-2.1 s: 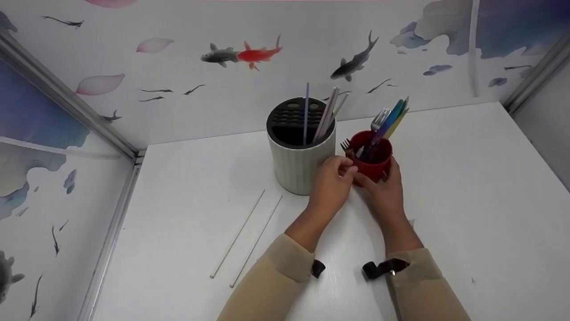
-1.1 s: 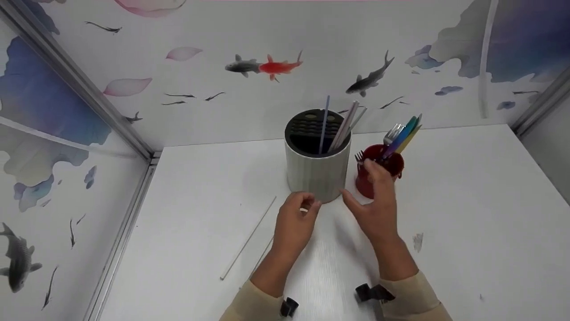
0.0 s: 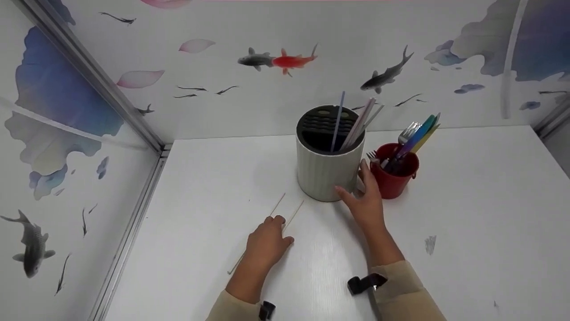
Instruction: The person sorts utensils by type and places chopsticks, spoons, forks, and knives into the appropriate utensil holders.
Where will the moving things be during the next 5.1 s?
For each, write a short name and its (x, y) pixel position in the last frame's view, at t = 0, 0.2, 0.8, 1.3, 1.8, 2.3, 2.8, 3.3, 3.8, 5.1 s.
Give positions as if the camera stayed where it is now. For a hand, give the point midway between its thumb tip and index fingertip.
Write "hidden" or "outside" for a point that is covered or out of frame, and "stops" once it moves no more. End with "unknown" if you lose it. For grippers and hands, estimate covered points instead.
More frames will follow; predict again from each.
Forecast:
white chopstick: (279, 239) (278, 240) (280, 240) (285, 237) (285, 217) (274, 174) (284, 127) (325, 120) (340, 133) hidden
left hand: (292, 232) (287, 238) (281, 240) (287, 240) (289, 220) (287, 179) (303, 134) (332, 136) (337, 142) (303, 157)

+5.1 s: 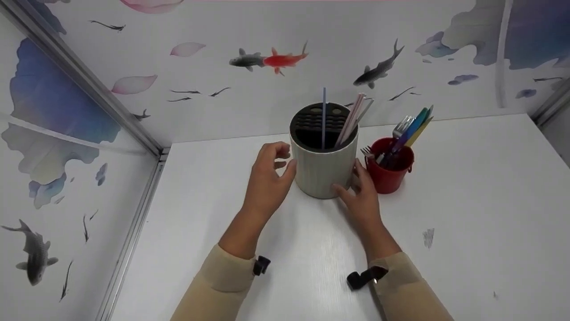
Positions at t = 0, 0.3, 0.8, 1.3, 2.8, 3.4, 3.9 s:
white chopstick: (257, 232) (257, 232) (257, 232) (257, 231) (259, 229) (260, 193) (256, 154)
left hand: (297, 156) (274, 173) (264, 202) (264, 223) (265, 224) (267, 193) (266, 160)

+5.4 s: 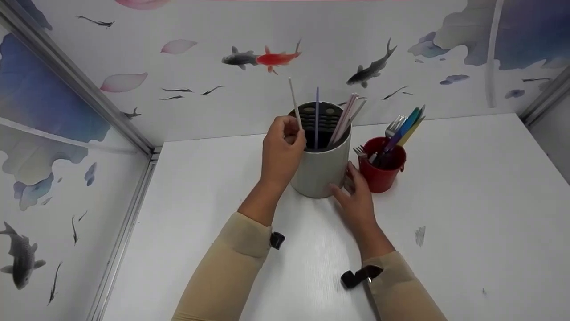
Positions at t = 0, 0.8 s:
white chopstick: (297, 118) (297, 131)

